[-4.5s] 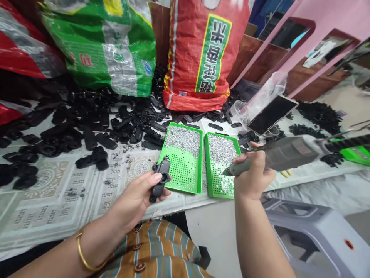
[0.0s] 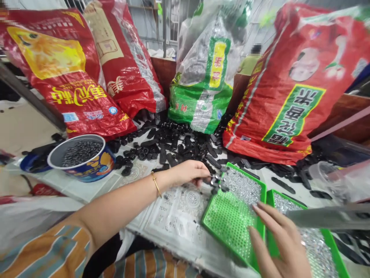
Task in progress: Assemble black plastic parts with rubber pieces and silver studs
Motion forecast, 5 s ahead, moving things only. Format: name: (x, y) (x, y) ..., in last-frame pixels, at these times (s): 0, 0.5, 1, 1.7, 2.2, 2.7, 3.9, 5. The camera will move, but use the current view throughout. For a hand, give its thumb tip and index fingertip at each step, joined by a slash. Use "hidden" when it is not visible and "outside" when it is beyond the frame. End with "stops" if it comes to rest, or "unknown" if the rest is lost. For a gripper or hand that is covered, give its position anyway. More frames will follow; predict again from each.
black plastic assembly with round knobs: (216, 182) (172, 203) (145, 200) (154, 200) (155, 201) (151, 205) (158, 199) (157, 204)
left hand: (209, 174)/(208, 177) (167, 192)/(168, 191) (147, 189)/(147, 188) (159, 185)/(158, 186) (161, 191)/(159, 188) (156, 191)/(155, 193) (164, 191)/(162, 188) (162, 195)/(164, 193)

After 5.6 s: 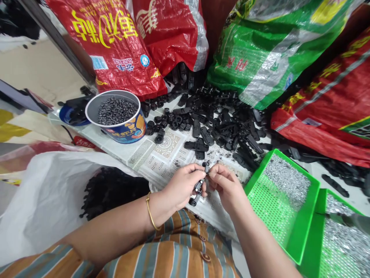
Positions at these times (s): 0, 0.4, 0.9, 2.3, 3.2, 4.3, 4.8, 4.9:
black plastic assembly with round knobs: (199, 184) (200, 184) (199, 186) (199, 189) (197, 176) (198, 163) (195, 164) (194, 164)
left hand: (205, 174)/(206, 173) (205, 175)/(206, 172) (204, 176)/(206, 175) (206, 178)/(207, 176) (202, 170)/(199, 165) (205, 176)/(205, 168) (204, 174)/(201, 170) (204, 174)/(201, 170)
right hand: (210, 173)/(213, 179) (212, 176)/(214, 182) (210, 175)/(213, 180) (210, 176)/(214, 182) (201, 182)/(206, 188) (208, 176)/(214, 179) (207, 178)/(208, 179) (206, 179)/(208, 180)

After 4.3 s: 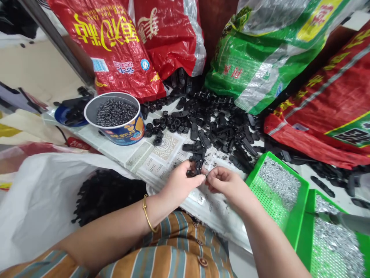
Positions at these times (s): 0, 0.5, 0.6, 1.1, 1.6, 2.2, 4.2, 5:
black plastic assembly with round knobs: (196, 165) (193, 166) (192, 166) (194, 168) (197, 172) (198, 172) (224, 183) (216, 192)
right hand: (206, 178)/(211, 181) (205, 179)/(206, 181) (204, 180)/(205, 182) (206, 179)/(207, 186) (206, 180)/(208, 186) (205, 179)/(208, 185) (223, 177)/(222, 175) (215, 182)/(214, 180)

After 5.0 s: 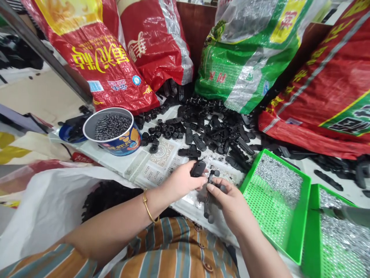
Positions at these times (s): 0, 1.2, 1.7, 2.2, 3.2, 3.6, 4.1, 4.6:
oblong black plastic shell: (198, 168) (202, 188) (202, 190) (204, 191) (194, 187) (197, 187) (189, 186) (189, 185)
left hand: (208, 179)/(206, 171) (205, 187)/(207, 172) (206, 189)/(207, 173) (206, 189)/(206, 173) (200, 178)/(201, 168) (202, 185)/(201, 167) (198, 180)/(198, 172) (198, 176)/(199, 171)
right hand: (209, 184)/(209, 182) (209, 184)/(210, 184) (209, 185)/(208, 185) (210, 183)/(212, 182) (206, 186)/(205, 185) (206, 182)/(207, 182) (206, 184)/(206, 185) (203, 190)/(201, 190)

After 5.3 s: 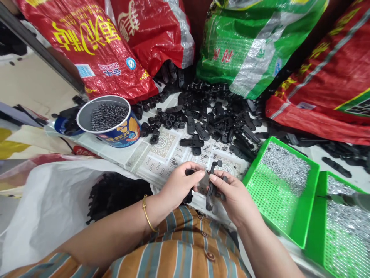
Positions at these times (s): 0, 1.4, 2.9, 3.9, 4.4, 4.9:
oblong black plastic shell: (189, 182) (198, 181) (202, 182) (203, 176) stops
left hand: (203, 173)/(203, 172) (204, 174)/(205, 170) (208, 180)/(209, 172) (210, 173)/(213, 169) (210, 172)/(214, 166) (214, 182)/(216, 166)

